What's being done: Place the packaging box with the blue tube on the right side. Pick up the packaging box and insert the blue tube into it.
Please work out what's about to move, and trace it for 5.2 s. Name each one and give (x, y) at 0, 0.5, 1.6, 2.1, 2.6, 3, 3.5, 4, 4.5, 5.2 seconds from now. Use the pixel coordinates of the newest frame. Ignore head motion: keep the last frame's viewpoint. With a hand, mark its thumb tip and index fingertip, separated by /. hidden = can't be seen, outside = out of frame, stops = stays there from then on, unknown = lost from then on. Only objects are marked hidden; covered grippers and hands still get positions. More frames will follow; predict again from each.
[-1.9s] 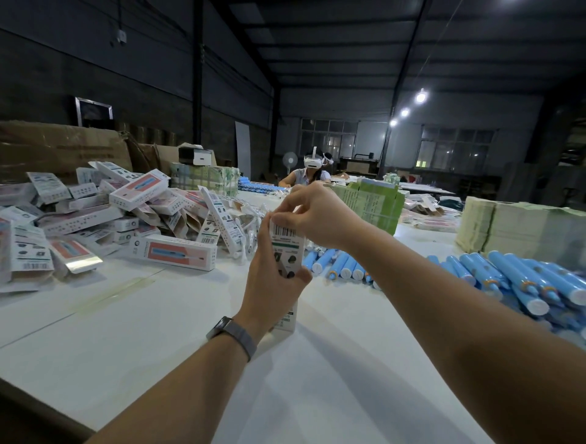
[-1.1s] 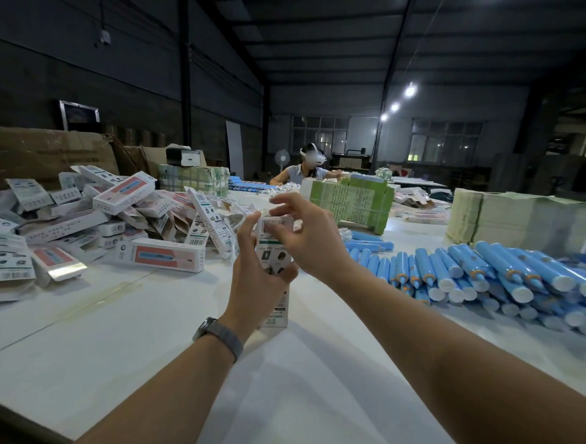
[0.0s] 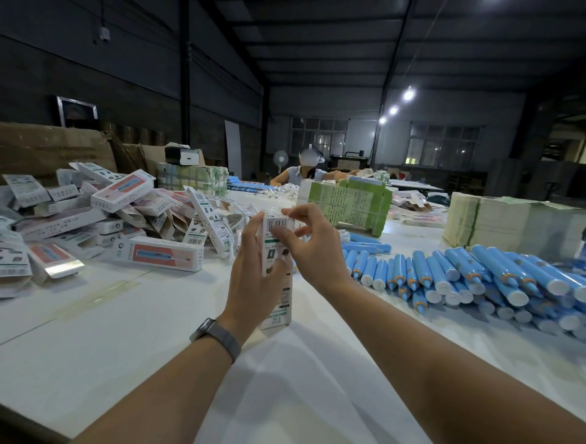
white printed packaging box: (277, 271) (287, 272) hidden outside hidden hidden hidden hidden hidden hidden
white printed packaging box: (160, 254) (160, 254) (160, 254) (160, 254) (160, 254) (161, 252) (247, 233) (304, 268) (273, 252) (278, 247)
left hand: (283, 254)/(265, 210) (269, 256)/(282, 215) unknown
right hand: (272, 226)/(287, 214) (276, 248)/(301, 211) unknown

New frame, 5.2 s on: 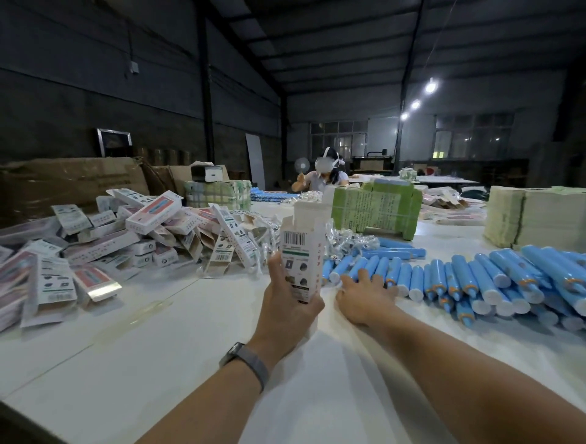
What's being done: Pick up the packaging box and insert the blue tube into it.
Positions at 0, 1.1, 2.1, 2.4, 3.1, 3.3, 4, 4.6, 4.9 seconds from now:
white printed packaging box: (301, 267) (296, 261) (300, 268) (300, 270) (323, 278) (314, 276) (242, 256) (262, 261) (271, 260)
blue tube with white cap: (357, 268) (354, 260) (391, 216) (382, 225) (374, 255) hidden hidden hidden hidden
small clear plastic packet: hidden hidden hidden hidden hidden hidden hidden (298, 272) (307, 282)
left hand: (315, 297)/(294, 258) (312, 282)/(288, 259) (300, 286)/(284, 250) (301, 287)/(287, 249) (315, 296)/(311, 262) (312, 293)/(303, 260) (259, 264)/(233, 252) (280, 271)/(254, 254) (285, 275)/(261, 254)
right hand: (346, 291)/(347, 281) (349, 283)/(348, 278) (438, 197)/(429, 193) (420, 202)/(411, 199) (353, 252)/(348, 248) (346, 248)/(335, 239) (291, 280)/(281, 262) (312, 286)/(303, 264) (323, 295)/(316, 277)

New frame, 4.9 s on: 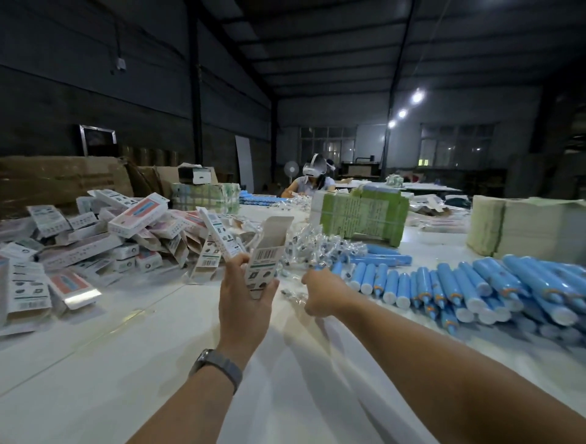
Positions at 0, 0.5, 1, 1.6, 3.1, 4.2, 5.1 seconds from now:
white printed packaging box: (263, 267) (272, 268) (274, 269) (282, 274) (278, 276) (282, 295) (283, 295)
small clear plastic packet: (298, 288) (307, 306) (335, 204) (317, 214) hidden hidden hidden
left hand: (276, 281)/(251, 260) (291, 285)/(265, 266) (288, 287)/(266, 266) (294, 291)/(276, 265) (289, 291)/(270, 260) (272, 257)/(279, 240) (272, 256)/(283, 240)
right hand: (313, 302)/(307, 283) (309, 315)/(311, 299) (328, 216)/(344, 190) (310, 224)/(314, 199) (289, 238)/(288, 240) (283, 255)/(293, 229) (285, 253)/(287, 237)

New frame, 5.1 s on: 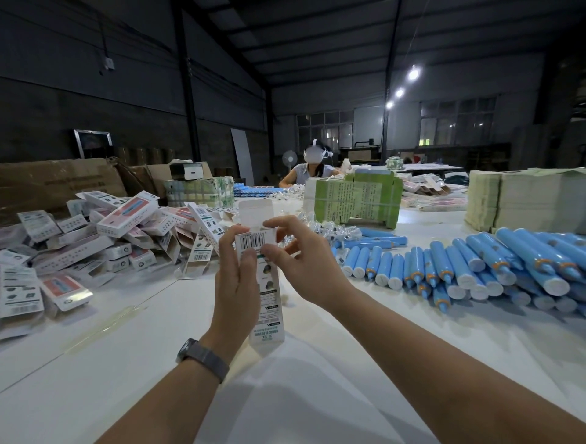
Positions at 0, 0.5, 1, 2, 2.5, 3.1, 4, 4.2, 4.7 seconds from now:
left hand: (249, 246)/(256, 229) (250, 247)/(254, 224) (257, 246)/(236, 217) (260, 251)/(251, 224) (286, 285)/(248, 221) (291, 284)/(252, 224) (290, 281)/(248, 220) (288, 279)/(255, 227) (288, 277)/(251, 225)
right hand: (263, 242)/(264, 225) (263, 246)/(265, 231) (267, 242)/(257, 224) (255, 236)/(249, 228) (257, 236)/(253, 233) (259, 227)/(251, 226) (261, 230)/(261, 211) (258, 233)/(269, 221) (258, 234)/(264, 231)

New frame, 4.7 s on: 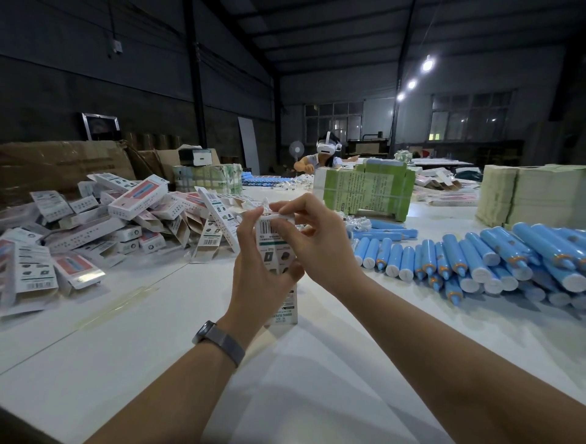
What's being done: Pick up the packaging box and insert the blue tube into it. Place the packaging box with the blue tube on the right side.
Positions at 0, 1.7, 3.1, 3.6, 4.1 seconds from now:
white printed packaging box: (278, 269) (281, 269) hidden hidden outside

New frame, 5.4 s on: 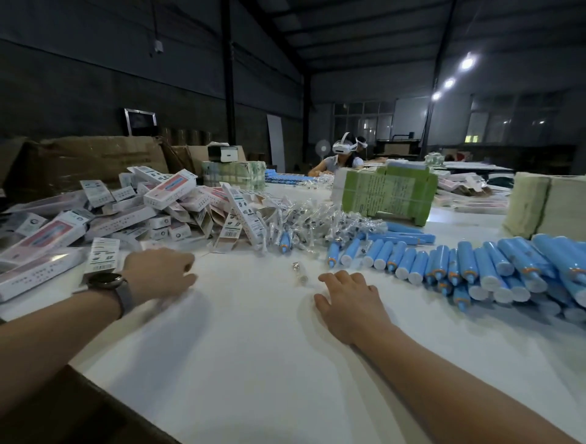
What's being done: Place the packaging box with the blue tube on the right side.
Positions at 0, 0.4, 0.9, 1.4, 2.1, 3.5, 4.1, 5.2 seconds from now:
white printed packaging box: (156, 267) (192, 271) (319, 241) (320, 251) (318, 250) (325, 237) (322, 235) (299, 228)
blue tube with white cap: hidden hidden hidden hidden hidden (372, 165) (352, 176) hidden
left hand: (194, 267)/(185, 266) (191, 280)/(218, 271) (318, 222)/(319, 205) (331, 265)/(333, 248) (329, 268)/(332, 245) (322, 258)/(313, 247) (319, 257)/(311, 251) (301, 248)/(289, 239)
right hand: (317, 291)/(319, 274) (317, 290)/(320, 273) (313, 284)/(332, 249) (350, 266)/(342, 249) (363, 269)/(366, 270) (371, 153)/(408, 124) (346, 169)/(382, 132) (319, 264)/(319, 239)

